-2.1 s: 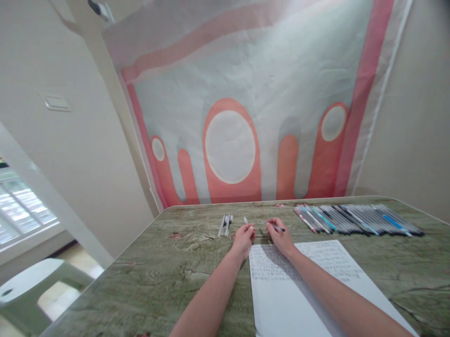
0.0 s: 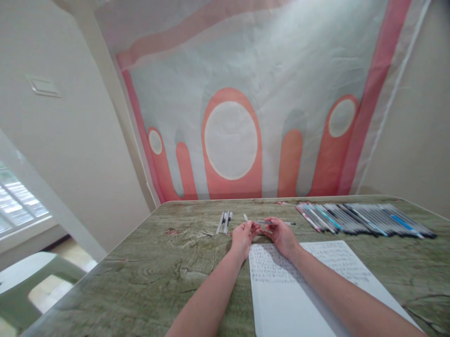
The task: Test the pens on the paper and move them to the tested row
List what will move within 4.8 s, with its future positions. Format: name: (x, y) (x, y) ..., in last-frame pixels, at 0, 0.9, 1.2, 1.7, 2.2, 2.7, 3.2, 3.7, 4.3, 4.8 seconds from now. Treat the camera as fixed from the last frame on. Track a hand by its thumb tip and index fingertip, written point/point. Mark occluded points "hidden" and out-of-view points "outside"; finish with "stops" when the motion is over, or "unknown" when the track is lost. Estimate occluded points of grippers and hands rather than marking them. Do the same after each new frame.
left hand: (251, 221)/(254, 225) (251, 221)/(253, 223) (252, 220)/(254, 223) (252, 221)/(254, 223) (252, 221)/(254, 223) (252, 220)/(254, 223) (253, 221)/(254, 223) (249, 218)/(252, 220) (251, 221)/(254, 221) (248, 220)/(247, 215)

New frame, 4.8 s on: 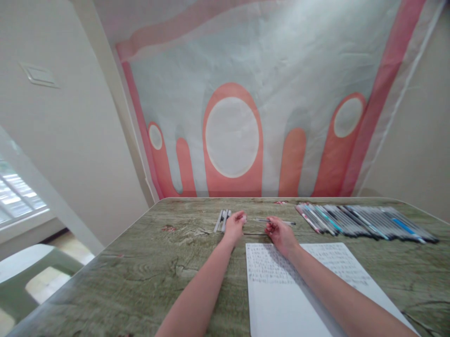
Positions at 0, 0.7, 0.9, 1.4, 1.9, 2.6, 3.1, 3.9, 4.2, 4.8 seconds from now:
clear pen with black end: (274, 222) (269, 222) (267, 222) (266, 222) (269, 221) (253, 224) (297, 213) hidden hidden hidden
translucent white pen cap: (244, 219) (247, 220) (249, 220) (250, 219) (253, 216) (240, 213) hidden hidden hidden hidden
left hand: (247, 219)/(245, 213) (246, 218)/(245, 214) (247, 218)/(245, 215) (248, 218)/(247, 215) (249, 217)/(248, 211) (244, 214)/(238, 208) (254, 220)/(248, 214) (229, 221)/(228, 217) (230, 221)/(230, 219) (230, 222)/(231, 221)
right hand: (271, 220)/(271, 219) (268, 221)/(265, 220) (267, 222)/(264, 220) (267, 221)/(262, 218) (268, 220)/(262, 215) (260, 230)/(259, 232) (305, 219)/(306, 221) (296, 219)/(296, 216) (295, 220)/(294, 218) (293, 221)/(292, 220)

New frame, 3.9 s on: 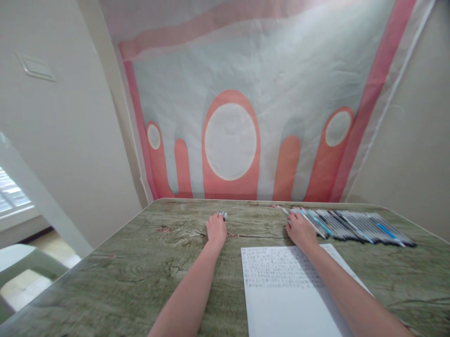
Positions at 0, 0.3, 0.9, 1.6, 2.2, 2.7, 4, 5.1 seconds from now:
clear pen barrel: hidden hidden hidden hidden hidden hidden (198, 211) (213, 212)
thin black pen refill: hidden hidden hidden hidden hidden hidden (223, 218) (238, 217)
left hand: (226, 223)/(225, 219) (226, 223)/(226, 221) (226, 224)/(227, 223) (227, 230)/(224, 224) (229, 229)/(228, 227) unknown
right hand: (290, 222)/(290, 219) (289, 224)/(288, 222) (287, 224)/(286, 223) (270, 219)/(270, 220) (236, 224)/(235, 226) (237, 226)/(234, 227) (233, 225)/(230, 224) (237, 218)/(234, 216)

